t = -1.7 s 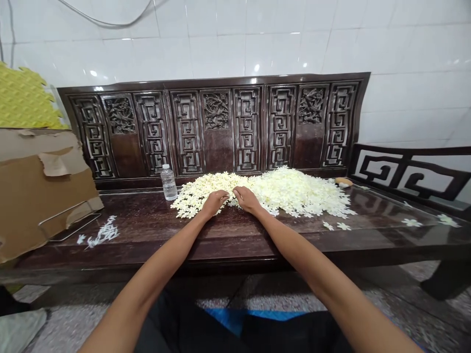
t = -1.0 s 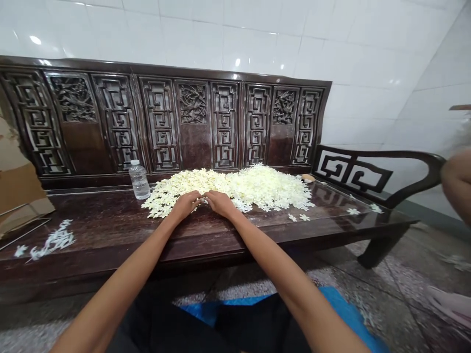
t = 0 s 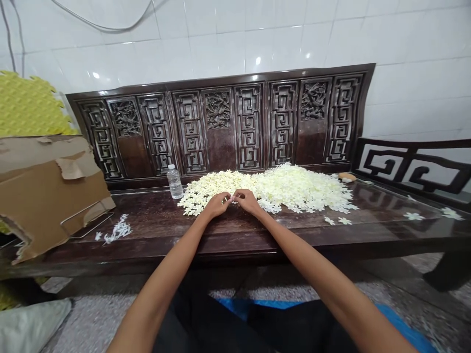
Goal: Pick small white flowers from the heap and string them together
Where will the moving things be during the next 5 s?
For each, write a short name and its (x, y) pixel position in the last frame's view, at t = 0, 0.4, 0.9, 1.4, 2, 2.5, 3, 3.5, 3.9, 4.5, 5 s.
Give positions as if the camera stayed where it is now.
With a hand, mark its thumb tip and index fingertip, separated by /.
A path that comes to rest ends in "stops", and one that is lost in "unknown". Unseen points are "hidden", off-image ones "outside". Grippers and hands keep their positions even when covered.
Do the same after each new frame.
left hand: (232, 199)/(231, 201) (234, 203)/(231, 202) (234, 200)/(230, 200) (231, 190)/(227, 197) (232, 200)/(228, 203) (230, 197)/(230, 200) (232, 199)/(229, 203) (231, 200)/(228, 202) stops
right hand: (233, 198)/(234, 201) (235, 199)/(236, 202) (233, 196)/(234, 201) (234, 201)/(228, 186) (227, 204)/(221, 194) (229, 201)/(223, 192) (229, 202)/(224, 193) (227, 203)/(222, 192) stops

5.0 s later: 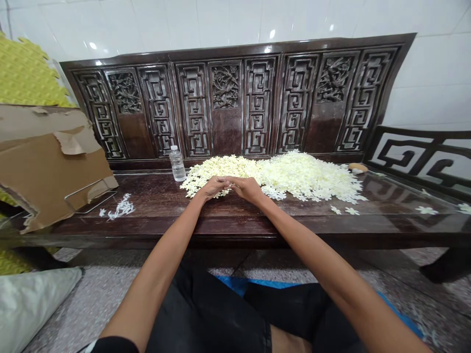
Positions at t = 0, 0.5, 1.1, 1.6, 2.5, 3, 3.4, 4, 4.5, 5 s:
small bunch of white flowers: (230, 184) (229, 184) (228, 183) (235, 175) (238, 180) (242, 179) (242, 176) stops
left hand: (231, 184)/(228, 187) (229, 184)/(225, 187) (230, 183)/(227, 186) (235, 175)/(234, 177) (240, 181)/(238, 184) (241, 177)/(241, 183) (242, 173)/(243, 180) (237, 170)/(239, 175) (240, 171)/(240, 177) (240, 171)/(243, 176)
right hand: (232, 186)/(223, 178) (232, 184)/(226, 182) (228, 187)/(220, 178) (233, 179)/(229, 172) (245, 178)/(239, 181) (250, 178)/(246, 181) (247, 175)/(245, 179) (240, 175)/(238, 170) (242, 170)/(244, 172) (242, 172)/(244, 176)

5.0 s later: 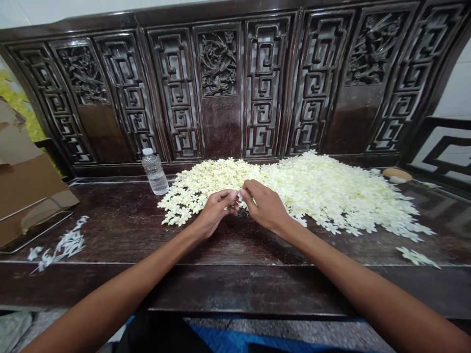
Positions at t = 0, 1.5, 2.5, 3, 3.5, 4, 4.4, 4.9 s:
right hand: (241, 191)/(244, 196) (242, 190)/(248, 202) (267, 174)/(262, 177) (243, 189)/(245, 193) (234, 197)/(241, 203) (238, 194)/(245, 204) (241, 193)/(246, 203) (254, 181)/(263, 198)

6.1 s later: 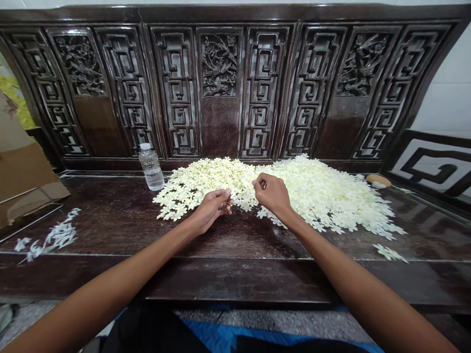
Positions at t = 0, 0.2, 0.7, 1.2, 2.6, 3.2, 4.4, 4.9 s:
right hand: (254, 183)/(256, 190) (261, 185)/(261, 188) (232, 193)/(236, 199) (235, 192)/(240, 200) (235, 190)/(238, 199) (237, 190)/(240, 197) (245, 184)/(250, 198) (235, 191)/(241, 201)

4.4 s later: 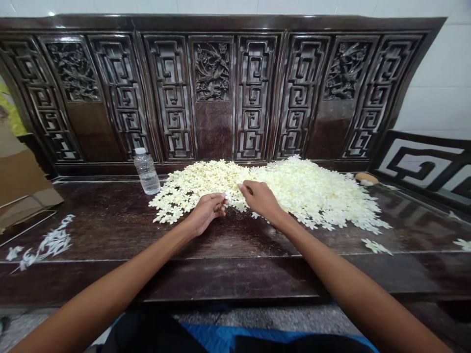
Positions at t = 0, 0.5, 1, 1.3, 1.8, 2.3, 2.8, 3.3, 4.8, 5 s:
right hand: (240, 186)/(245, 198) (230, 192)/(236, 201) (232, 194)/(238, 202) (233, 195)/(238, 202) (230, 193)/(235, 202) (231, 190)/(238, 199) (232, 192)/(237, 200) (232, 190)/(236, 198) (231, 191)/(238, 201) (232, 197)/(241, 203)

